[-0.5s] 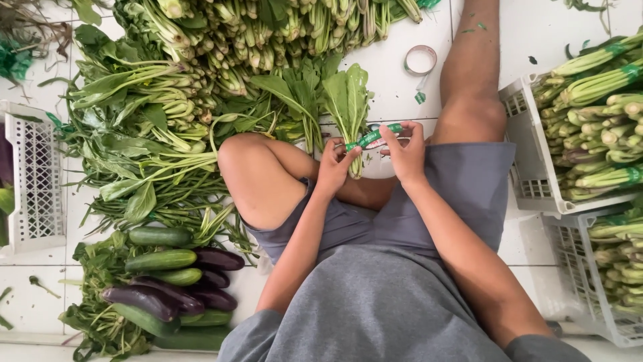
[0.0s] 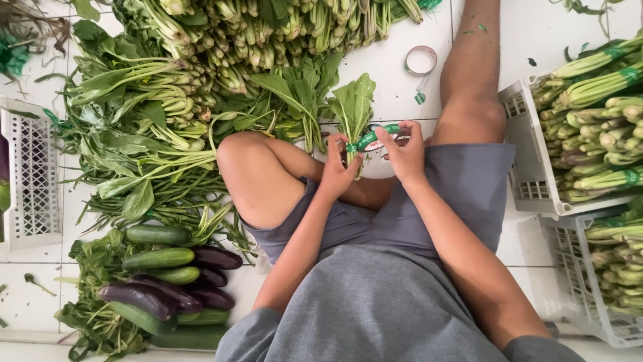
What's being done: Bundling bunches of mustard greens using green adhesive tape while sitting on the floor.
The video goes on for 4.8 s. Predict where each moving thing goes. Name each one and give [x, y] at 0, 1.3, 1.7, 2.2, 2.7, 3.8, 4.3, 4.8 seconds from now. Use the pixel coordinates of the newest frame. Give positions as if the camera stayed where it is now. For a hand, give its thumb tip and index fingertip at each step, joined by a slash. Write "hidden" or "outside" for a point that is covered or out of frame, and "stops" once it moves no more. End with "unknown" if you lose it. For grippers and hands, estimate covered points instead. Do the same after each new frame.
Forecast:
green adhesive tape roll: [379, 137] [348, 136] [355, 139] [365, 142] [350, 141] [328, 142] [334, 139] [335, 139]
left hand: [362, 154]/[346, 140] [343, 143]/[347, 155] [346, 143]/[347, 152] [352, 146]/[351, 143] [337, 143]/[345, 158] [310, 136]/[322, 138] [335, 139]/[340, 142] [330, 137]/[338, 145]
right hand: [376, 130]/[397, 126] [366, 146]/[364, 153] [364, 149]/[358, 149] [365, 151]/[359, 146] [368, 150]/[360, 145] [351, 155]/[353, 149] [353, 156]/[355, 152] [359, 153]/[358, 151]

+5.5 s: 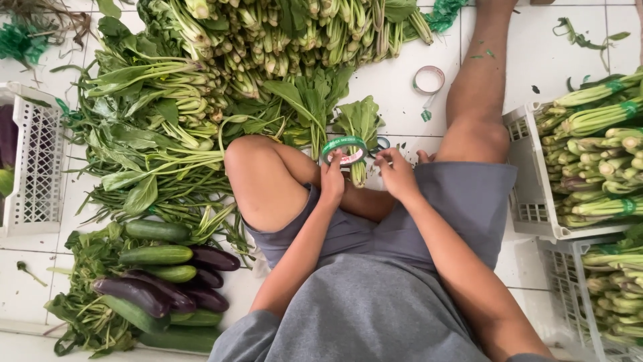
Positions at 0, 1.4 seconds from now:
dark-handled scissors: [380, 147] [379, 169]

